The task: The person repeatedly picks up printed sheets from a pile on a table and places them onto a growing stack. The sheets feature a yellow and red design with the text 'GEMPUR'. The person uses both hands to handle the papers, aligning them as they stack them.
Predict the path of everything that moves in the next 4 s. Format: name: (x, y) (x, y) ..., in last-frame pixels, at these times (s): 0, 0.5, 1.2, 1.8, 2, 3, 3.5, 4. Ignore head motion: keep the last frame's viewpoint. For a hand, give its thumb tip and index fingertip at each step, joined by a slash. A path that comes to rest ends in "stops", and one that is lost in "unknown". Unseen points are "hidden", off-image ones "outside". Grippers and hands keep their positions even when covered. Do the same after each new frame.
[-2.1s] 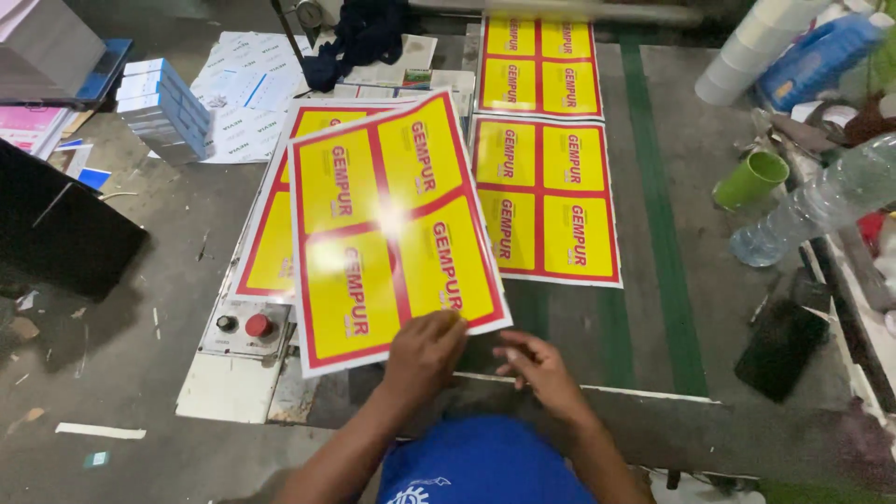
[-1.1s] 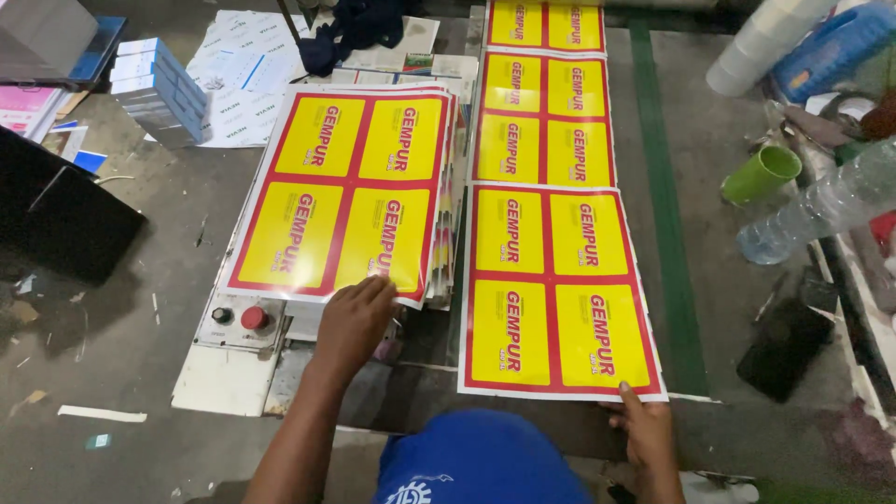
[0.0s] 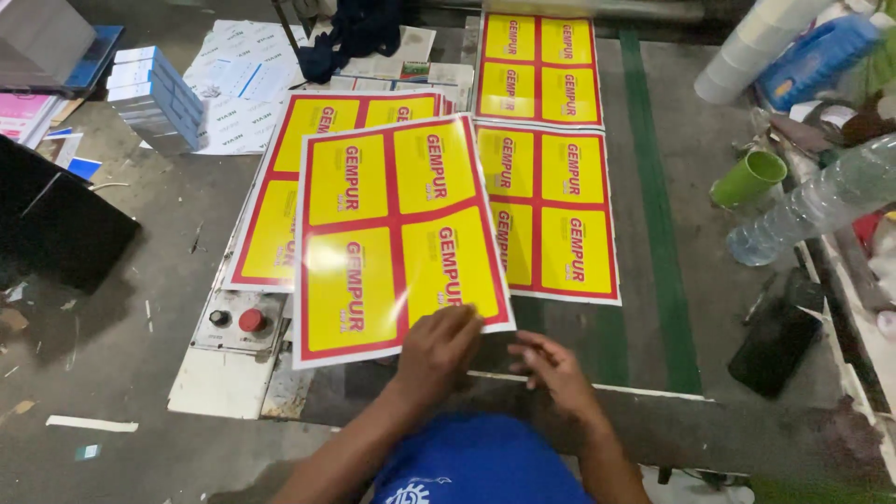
yellow and red GEMPUR sheet: (396, 231) (445, 242) (553, 282) (541, 249) (541, 230) (508, 152) stops
yellow and red GEMPUR sheet: (287, 189) (287, 189) (358, 181) (363, 183) (357, 186) (344, 276) (491, 296) (493, 276)
yellow and red GEMPUR sheet: hidden hidden hidden hidden hidden (308, 155) (323, 201) (309, 205)
left hand: (477, 338)/(479, 318) (474, 333)/(468, 316) (394, 306)/(388, 291) (385, 298)/(381, 289) (388, 302)/(382, 293) (489, 387)/(490, 356) (400, 311)/(382, 274) (382, 313)/(379, 292)
right hand: (529, 352)/(519, 336) (556, 332)/(553, 324) (651, 386)/(647, 382) (612, 346)/(606, 345) (615, 324)/(607, 324) (508, 350)/(500, 342) (603, 399)/(600, 390) (604, 362)/(601, 356)

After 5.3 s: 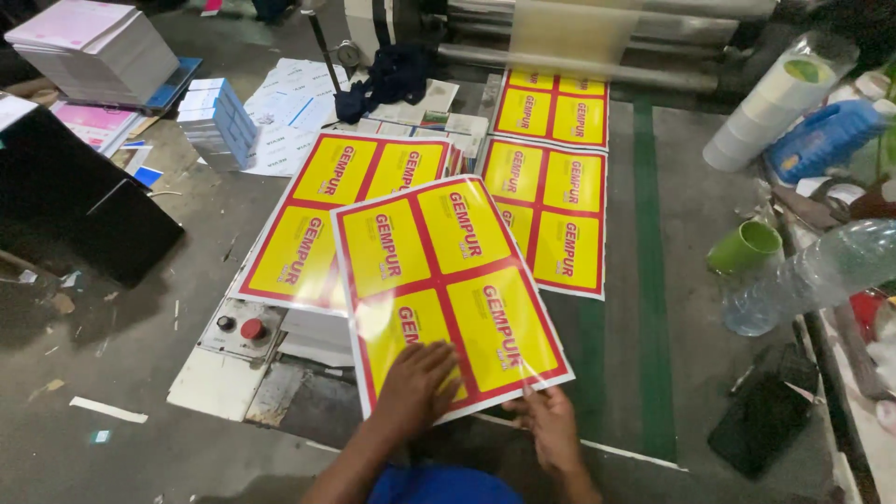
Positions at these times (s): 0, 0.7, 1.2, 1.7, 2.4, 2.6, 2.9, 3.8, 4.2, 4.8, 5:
yellow and red GEMPUR sheet: (441, 283) (497, 315) (473, 284) (433, 110) stops
yellow and red GEMPUR sheet: (333, 203) (332, 213) (318, 216) (301, 224) (376, 284) (456, 303) (483, 317) (406, 96) stops
yellow and red GEMPUR sheet: hidden hidden hidden (142, 218) (142, 218) (190, 210) (244, 206) (227, 222) (237, 270) (450, 304) (471, 320)
yellow and red GEMPUR sheet: hidden hidden hidden hidden hidden hidden hidden (222, 201) (222, 201) (282, 214) (292, 213)
left hand: (457, 381)/(453, 359) (363, 334)/(363, 313) (350, 316)/(348, 307) (389, 337)/(388, 322) (399, 337)/(398, 320) (374, 334)/(363, 298) (364, 331)/(360, 315) (368, 333)/(368, 320) (463, 412)/(460, 381) (361, 339)/(352, 306) (351, 327)/(351, 312)
right hand: (527, 386)/(522, 377) (588, 432)/(585, 428) (574, 390)/(570, 385) (526, 386)/(525, 375) (555, 391)/(551, 387) (588, 426)/(583, 421) (599, 445)/(598, 440) (547, 402)/(544, 389) (487, 383)/(478, 375) (579, 429)/(578, 421) (593, 446)/(593, 439)

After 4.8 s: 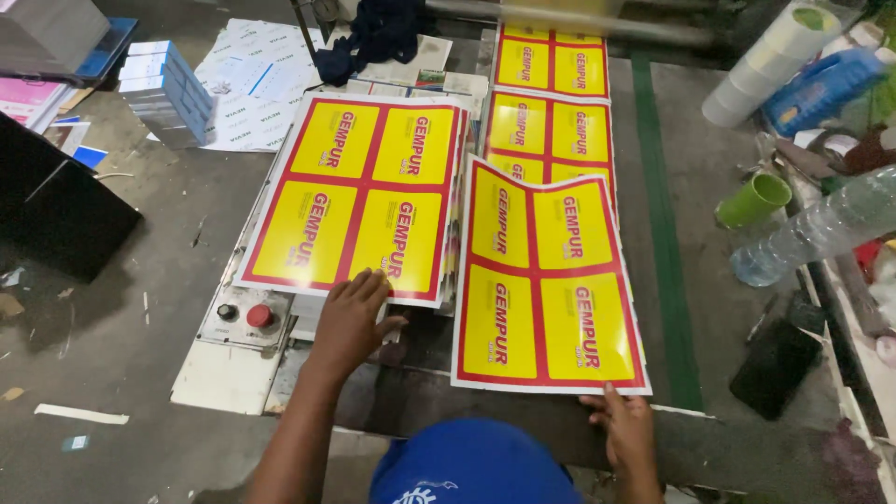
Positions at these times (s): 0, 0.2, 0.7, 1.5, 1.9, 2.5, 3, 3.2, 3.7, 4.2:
yellow and red GEMPUR sheet: (540, 273) (554, 287) (546, 284) (544, 221) (537, 101) stops
yellow and red GEMPUR sheet: (364, 188) (367, 186) (371, 188) (366, 194) (376, 190) (449, 239) (551, 276) (548, 271) (543, 222) (559, 105)
yellow and red GEMPUR sheet: hidden hidden hidden hidden (284, 177) (284, 177) (356, 184) (360, 183) (339, 186) (406, 231)
left hand: (399, 316)/(387, 283) (387, 304)/(384, 289) (387, 285)/(382, 276) (395, 292)/(390, 282) (407, 298)/(403, 287) (496, 360)/(491, 332) (403, 309)/(398, 290) (402, 308)/(398, 289) (379, 289)/(378, 276) (497, 360)/(492, 341)
right hand: (609, 385)/(605, 377) (621, 399)/(618, 393) (605, 396)/(603, 389) (596, 306)/(593, 300) (576, 303)/(570, 297) (537, 343)/(531, 337) (623, 384)/(619, 377) (614, 375)/(610, 375) (597, 306)/(588, 305) (523, 350)/(512, 341)

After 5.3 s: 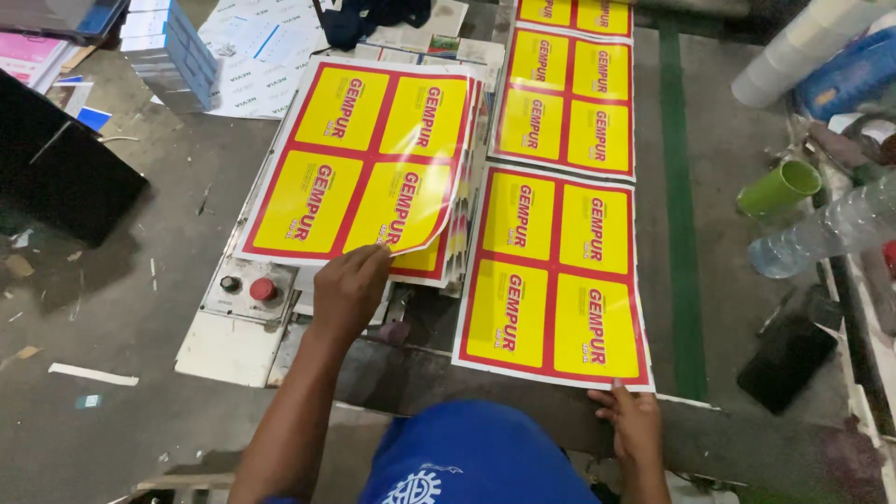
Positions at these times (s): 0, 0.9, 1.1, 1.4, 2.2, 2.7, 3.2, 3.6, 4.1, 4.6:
yellow and red GEMPUR sheet: (554, 269) (561, 21) stops
yellow and red GEMPUR sheet: (370, 160) (417, 242) (441, 258) (539, 303) (582, 316) (544, 14) stops
yellow and red GEMPUR sheet: hidden (304, 177) (304, 177) (370, 195) (394, 198) (318, 178) (372, 228) (510, 265) (559, 309) (551, 274)
yellow and red GEMPUR sheet: hidden hidden hidden hidden hidden hidden (294, 149) (351, 162) (364, 170) (363, 170)
left hand: (388, 262)/(387, 251) (490, 363)/(487, 342) (481, 370)/(479, 347) (423, 309)/(419, 286) (411, 293)/(408, 290) (391, 254)/(388, 250) (490, 358)/(487, 338) (412, 293)/(400, 267) (386, 266)/(384, 265) (378, 263)/(381, 253)
right hand: (617, 379)/(618, 371) (510, 344)/(498, 332) (537, 342)/(532, 330) (618, 388)/(616, 375) (615, 386)/(612, 377) (599, 370)/(595, 362) (510, 335)/(499, 331) (605, 364)/(603, 356) (638, 414)/(635, 409) (620, 367)/(618, 362)

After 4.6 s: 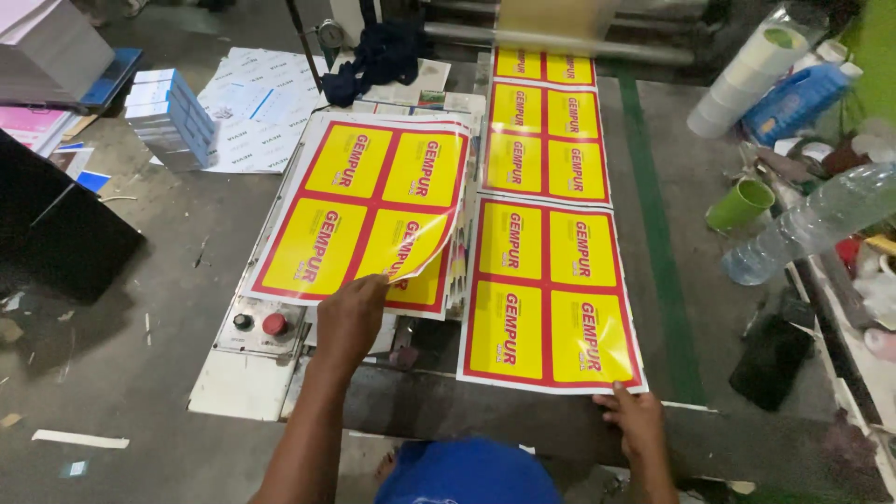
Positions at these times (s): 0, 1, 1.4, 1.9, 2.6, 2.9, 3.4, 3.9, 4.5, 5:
yellow and red GEMPUR sheet: (546, 286) (500, 128) stops
yellow and red GEMPUR sheet: (372, 206) (409, 259) (499, 256) (551, 308) (535, 271) (513, 88) stops
yellow and red GEMPUR sheet: hidden (311, 213) (364, 211) (359, 215) (351, 227) (376, 258) (416, 290) (545, 306) (544, 295) (497, 138)
yellow and red GEMPUR sheet: hidden hidden hidden hidden hidden (274, 209) (274, 209) (334, 192) (368, 200) (351, 201)
left hand: (385, 292)/(387, 282) (502, 382)/(497, 366) (441, 328)/(430, 300) (389, 313)/(391, 296) (381, 306)/(380, 285) (455, 345)/(458, 326) (478, 395)/(474, 361) (395, 316)/(388, 288) (384, 291)/(380, 287) (399, 306)/(397, 296)
right hand: (618, 383)/(615, 379) (520, 361)/(506, 356) (599, 366)/(597, 357) (634, 420)/(634, 412) (617, 372)/(612, 371) (543, 366)/(535, 357) (531, 383)/(525, 378) (628, 404)/(629, 396) (610, 403)/(605, 396) (610, 377)/(605, 373)

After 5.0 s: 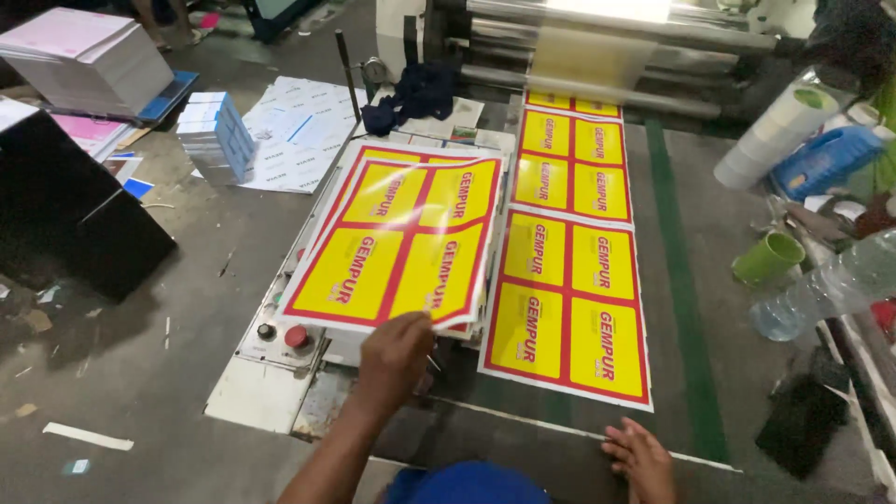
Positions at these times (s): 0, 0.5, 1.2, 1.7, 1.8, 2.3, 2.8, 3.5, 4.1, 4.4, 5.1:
yellow and red GEMPUR sheet: (406, 234) (443, 285) (584, 355) (574, 348) (566, 342) (560, 296) (559, 183) stops
yellow and red GEMPUR sheet: hidden (338, 228) (400, 242) (399, 234) (400, 235) (398, 237) (418, 266) (540, 320) (569, 352) (562, 309) (571, 250)
yellow and red GEMPUR sheet: hidden hidden hidden hidden hidden hidden (321, 243) (396, 231) (401, 234) (398, 235) (416, 247)
left hand: (428, 335)/(427, 325) (506, 413)/(506, 391) (426, 352)/(423, 325) (421, 345)/(419, 327) (424, 347)/(421, 331) (405, 321)/(405, 312) (479, 367)/(479, 351) (434, 345)/(429, 323) (414, 325)/(412, 317) (417, 343)/(413, 331) (461, 349)/(460, 337)
right hand: (631, 426)/(626, 421) (537, 403)/(525, 395) (669, 455)/(668, 443) (664, 488)/(661, 483) (655, 482)/(652, 479) (633, 408)/(625, 408) (519, 402)/(512, 387) (621, 441)/(621, 432) (649, 478)/(648, 468) (624, 407)/(621, 406) (549, 400)/(543, 391)

